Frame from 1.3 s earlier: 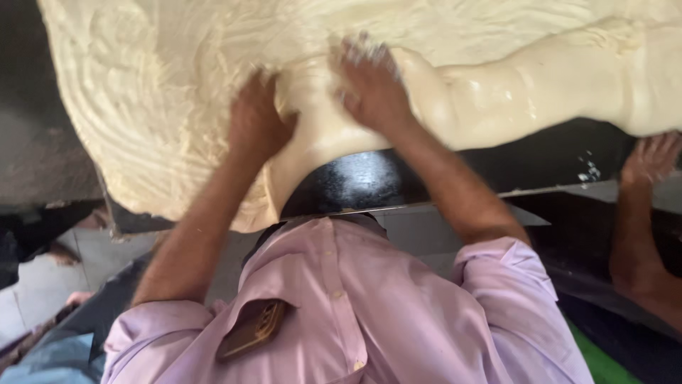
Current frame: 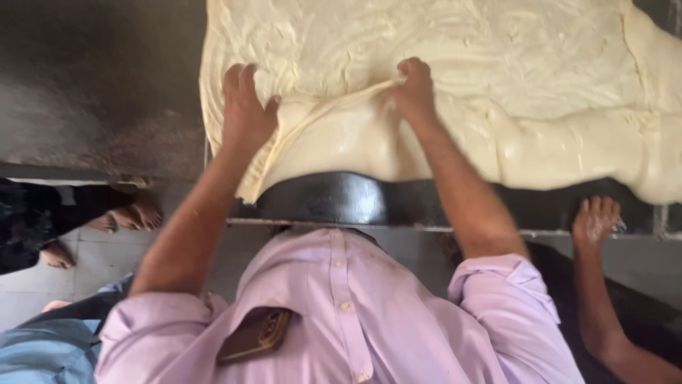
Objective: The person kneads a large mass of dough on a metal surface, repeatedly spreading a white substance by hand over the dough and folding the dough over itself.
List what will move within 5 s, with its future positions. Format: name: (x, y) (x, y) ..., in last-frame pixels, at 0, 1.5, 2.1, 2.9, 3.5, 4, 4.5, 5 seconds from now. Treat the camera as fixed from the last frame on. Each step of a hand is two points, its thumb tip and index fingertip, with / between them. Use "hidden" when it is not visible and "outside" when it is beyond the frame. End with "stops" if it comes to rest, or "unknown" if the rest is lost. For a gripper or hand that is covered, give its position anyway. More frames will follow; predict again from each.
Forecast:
large sheet of dough: (416, 91) (401, 63) (416, 48) (402, 53) (404, 65) (424, 72) (420, 81) (407, 83)
left hand: (278, 101)/(263, 69) (290, 129)/(288, 91) outside outside (306, 49)/(288, 8) (363, 56)/(343, 36) (370, 44)/(367, 7) (337, 74)/(351, 59)
right hand: (391, 89)/(398, 68) (290, 135)/(306, 93) outside outside (350, 61)/(363, 18) (404, 50)/(417, 13) outside (460, 30)/(461, 12)

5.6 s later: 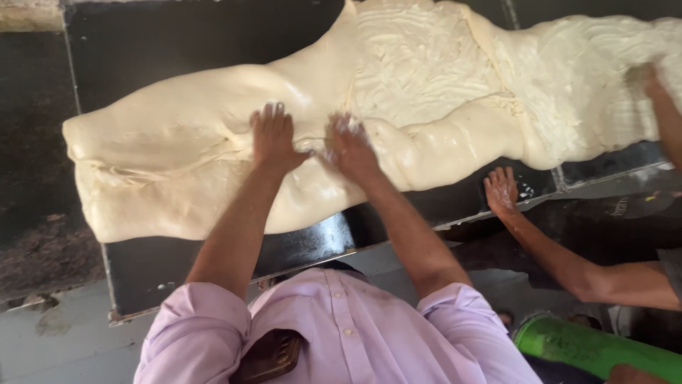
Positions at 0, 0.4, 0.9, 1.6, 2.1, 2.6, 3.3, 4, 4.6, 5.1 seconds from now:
large sheet of dough: (309, 128) (323, 129) (348, 112) (348, 128) (356, 131) (339, 136) (344, 136) (336, 140) (353, 141) (323, 143)
left hand: (316, 149)/(291, 107) (313, 124)/(286, 112) (347, 81)/(333, 64) (333, 115)/(338, 102) (422, 119)/(407, 112) (435, 99)/(432, 71) (433, 158)/(426, 144) (442, 153)/(432, 118) (446, 150)/(430, 114) (445, 123)/(418, 118)
right hand: (323, 151)/(330, 120) (337, 164)/(336, 128) (376, 41)/(379, 16) (394, 59)/(388, 47) (464, 106)/(464, 90) (434, 23)/outside (508, 119)/(510, 118) (499, 74)/(505, 64) (488, 80)/(491, 65) (528, 63)/(533, 47)

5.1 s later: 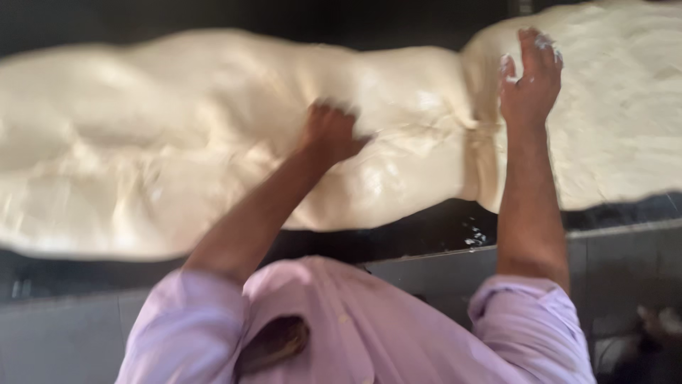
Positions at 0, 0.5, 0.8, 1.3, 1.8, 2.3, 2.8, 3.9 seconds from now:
large sheet of dough: (229, 144) (237, 157) (214, 142) (214, 170) (174, 153) (164, 148) (154, 156) (185, 172)
left hand: (370, 143)/(347, 126) (269, 123)/(243, 81) (246, 159)/(228, 114) (132, 152)/(94, 109) (135, 167)/(87, 129) (140, 200)/(99, 151) (145, 227)/(122, 178) (146, 245)/(120, 198)
right hand: (504, 69)/(516, 46) (438, 108)/(448, 93) (300, 154)/(308, 111) (221, 154)/(229, 124) (170, 130)/(185, 81) (271, 139)/(252, 113) (174, 172)/(208, 145) (222, 192)/(250, 161)

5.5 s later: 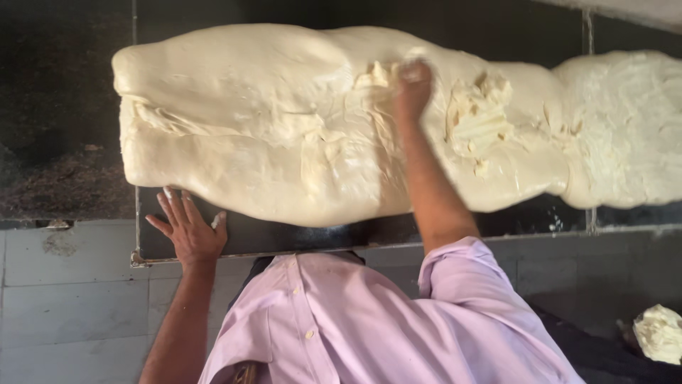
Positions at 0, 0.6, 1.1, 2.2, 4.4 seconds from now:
lump of white fat: (386, 75) (376, 66) (363, 53) (309, 60) (396, 94)
left hand: (224, 214)/(183, 194) (225, 219)/(185, 198) (227, 217)/(184, 196) (214, 214)/(179, 190) (201, 227)/(177, 195)
right hand: (399, 70)/(407, 67) (393, 56)/(375, 56) (360, 51)/(361, 45) (314, 49)/(311, 45) (386, 107)/(395, 101)

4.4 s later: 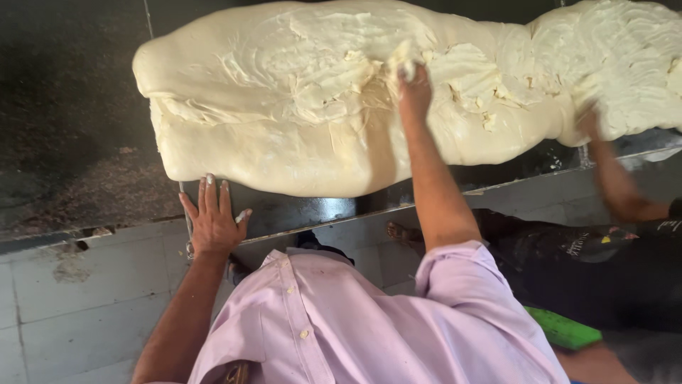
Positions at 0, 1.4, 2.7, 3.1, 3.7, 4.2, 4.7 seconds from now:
lump of white fat: (403, 62) (218, 112) (152, 33) (244, 40) (237, 58) (226, 97) (190, 113)
right hand: (396, 75)/(403, 69) (247, 102)/(244, 99) (151, 57)/(146, 49) (247, 35)/(241, 25) (226, 36)/(225, 28) (233, 76)/(225, 72) (192, 115)/(187, 98)

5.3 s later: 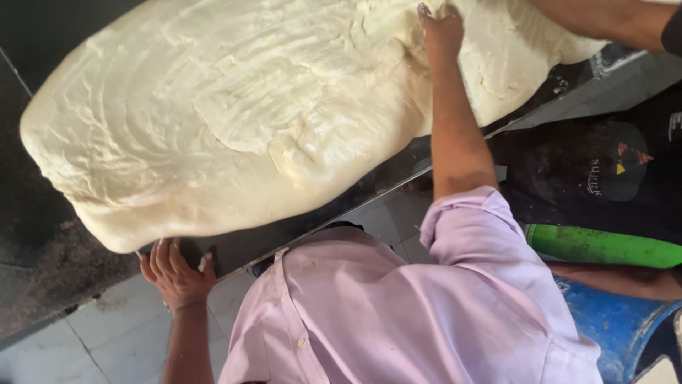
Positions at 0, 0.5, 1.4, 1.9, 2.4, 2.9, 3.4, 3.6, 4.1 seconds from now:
lump of white fat: (428, 15) (383, 83) outside outside (266, 10) (208, 127) (294, 150) (297, 154) (254, 187)
right hand: (415, 8)/(442, 1) (383, 89)/(392, 72) outside outside outside (224, 126)/(214, 113) (316, 135)/(326, 123) (317, 158)/(324, 149) (260, 197)/(258, 171)

